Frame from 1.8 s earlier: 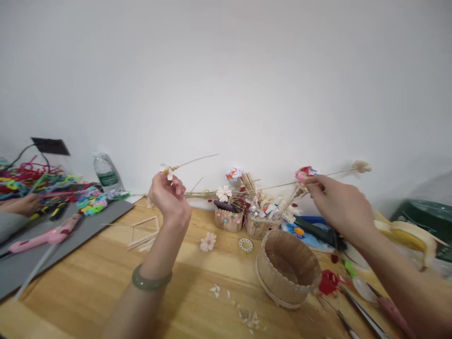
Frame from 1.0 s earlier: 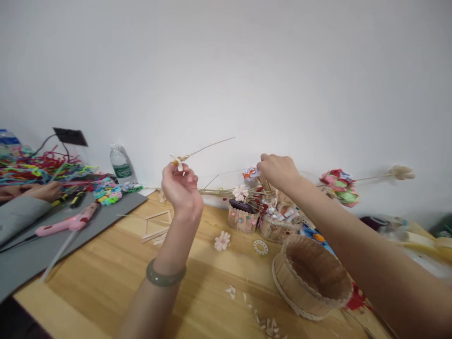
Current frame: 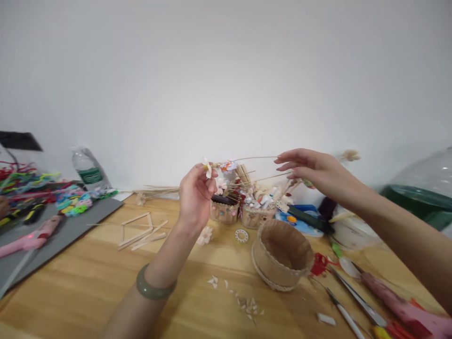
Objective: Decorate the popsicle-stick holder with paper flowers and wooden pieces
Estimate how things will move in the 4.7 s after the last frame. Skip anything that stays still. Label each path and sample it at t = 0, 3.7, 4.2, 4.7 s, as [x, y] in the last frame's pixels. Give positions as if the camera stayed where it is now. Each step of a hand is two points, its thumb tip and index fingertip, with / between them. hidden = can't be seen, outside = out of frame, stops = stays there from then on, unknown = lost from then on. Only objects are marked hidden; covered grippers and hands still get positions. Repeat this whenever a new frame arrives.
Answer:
white paper flower with yellow center: [208, 169] [347, 286] [335, 271] [339, 270]
scissors with red and yellow handles: [374, 318] outside hidden hidden
left hand: [208, 166]/[210, 169] [350, 288]/[349, 271] [335, 275]/[333, 260] [352, 282]/[334, 260]
right hand: [293, 169]/[278, 161] outside unknown

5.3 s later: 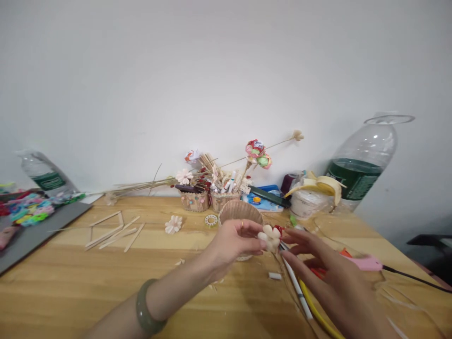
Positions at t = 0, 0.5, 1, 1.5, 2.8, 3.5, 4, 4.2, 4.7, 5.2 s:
white paper flower with yellow center: [269, 238] [272, 243] [271, 249] [250, 238] [191, 200] [239, 214] [238, 217] [238, 222] [239, 227] [241, 232]
round popsicle-stick holder with lace trim: [240, 218] [240, 218] [240, 230] [235, 245] [216, 217] [233, 223] [227, 235] [225, 234] [232, 234] [236, 234]
left hand: [275, 245]/[268, 234] [267, 244]/[265, 232] [231, 242]/[238, 245] [237, 229]/[240, 228] [195, 198]/[202, 193] [237, 214]/[232, 205] [236, 221]/[238, 218] [231, 221]/[237, 217] [242, 237]/[247, 217] [237, 237]/[247, 213]
right hand: [284, 249]/[281, 237] [279, 246]/[274, 247] [286, 257]/[279, 257] [269, 251]/[254, 244] [278, 246]/[270, 240] [257, 237]/[266, 222] [245, 228]/[242, 218] [247, 232]/[243, 227] [252, 238]/[243, 233] [251, 235]/[248, 233]

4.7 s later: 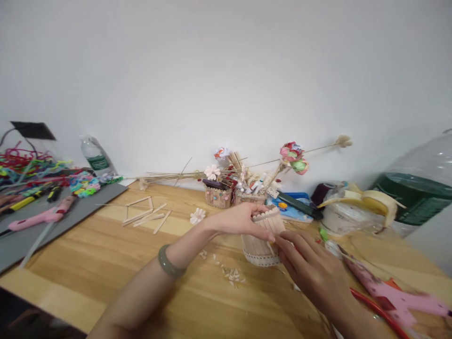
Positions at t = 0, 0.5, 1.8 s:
white paper flower with yellow center: [270, 232] [272, 238] [301, 255]
round popsicle-stick holder with lace trim: [263, 238] [266, 238] [279, 223]
left hand: [277, 243]/[279, 223] [267, 242]/[278, 219] [302, 257]/[297, 254]
right hand: [283, 246]/[273, 239] [284, 243]/[280, 240] [320, 278]/[309, 261]

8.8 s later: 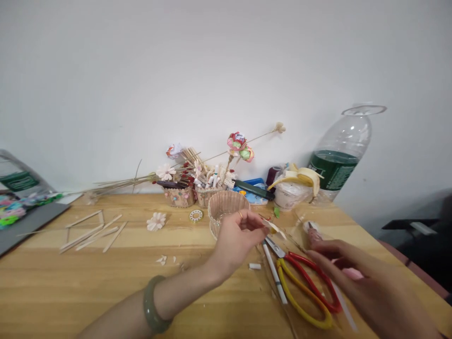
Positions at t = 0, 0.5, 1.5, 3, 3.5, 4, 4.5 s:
white paper flower with yellow center: [275, 229] [266, 226] [234, 283] [222, 228] [223, 227] [217, 228] [217, 232]
round popsicle-stick holder with lace trim: [227, 211] [227, 211] [220, 203] [208, 233] [213, 234] [211, 234] [206, 234]
left hand: [272, 231]/[263, 227] [245, 222]/[241, 216] [205, 195]/[207, 194] [208, 222]/[228, 206] [205, 224]/[228, 206] [207, 225]/[229, 206] [213, 224]/[230, 209]
right hand: [312, 253]/[311, 253] [277, 228]/[279, 232] [231, 266]/[242, 273] [224, 222]/[232, 233] [232, 223]/[235, 216] [223, 231]/[221, 231] [223, 231]/[220, 231]

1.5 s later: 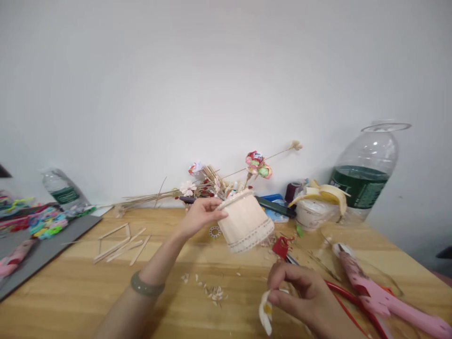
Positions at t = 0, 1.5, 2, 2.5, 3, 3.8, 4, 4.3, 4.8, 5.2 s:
white paper flower with yellow center: [266, 310] [247, 247] [248, 246] [244, 247] [243, 252] [241, 251] [242, 249] [241, 241] [243, 252] [242, 268]
round popsicle-stick holder with lace trim: [244, 221] [235, 253] [239, 253] [237, 254] [232, 253] [230, 254] [229, 249] [233, 241] [240, 258] [241, 249]
left hand: [230, 213]/[230, 211] [234, 241]/[253, 225] [231, 242]/[252, 224] [233, 243]/[253, 225] [240, 243]/[254, 228] [231, 246]/[252, 227] [234, 245]/[253, 228] [236, 236]/[249, 222] [230, 244]/[252, 229] [233, 255]/[259, 254]
right hand: [262, 290]/[273, 299] [250, 241]/[258, 253] [259, 243]/[261, 236] [251, 251]/[248, 250] [251, 251]/[246, 251] [249, 248]/[244, 249] [248, 246]/[245, 248] [263, 245]/[262, 240] [256, 291]/[255, 226] [262, 272]/[252, 231]

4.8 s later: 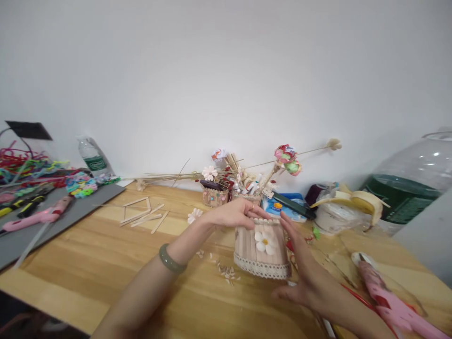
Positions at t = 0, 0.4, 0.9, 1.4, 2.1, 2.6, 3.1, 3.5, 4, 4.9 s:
white paper flower with yellow center: [265, 242] [261, 257] [258, 261] hidden hidden hidden hidden hidden [305, 258] hidden
round popsicle-stick holder with lace trim: [261, 247] [262, 239] [264, 240] [259, 237] [270, 226] [273, 215] [267, 220] [271, 242] [282, 244] [268, 235]
left hand: [253, 232]/[275, 223] [253, 243]/[279, 247] [240, 243]/[254, 218] [262, 236]/[269, 225] [238, 220]/[243, 215] [249, 223]/[254, 210] [266, 218]/[270, 210] [250, 228]/[260, 224] [248, 221]/[255, 224] [261, 226]/[266, 221]
right hand: [271, 280]/[281, 220] [278, 264]/[275, 224] [289, 249]/[280, 244] [269, 233]/[271, 235] [295, 267]/[283, 207] [272, 234]/[294, 202] [272, 242]/[285, 222] [305, 241]/[307, 209] [308, 266]/[293, 219] [282, 254]/[303, 222]

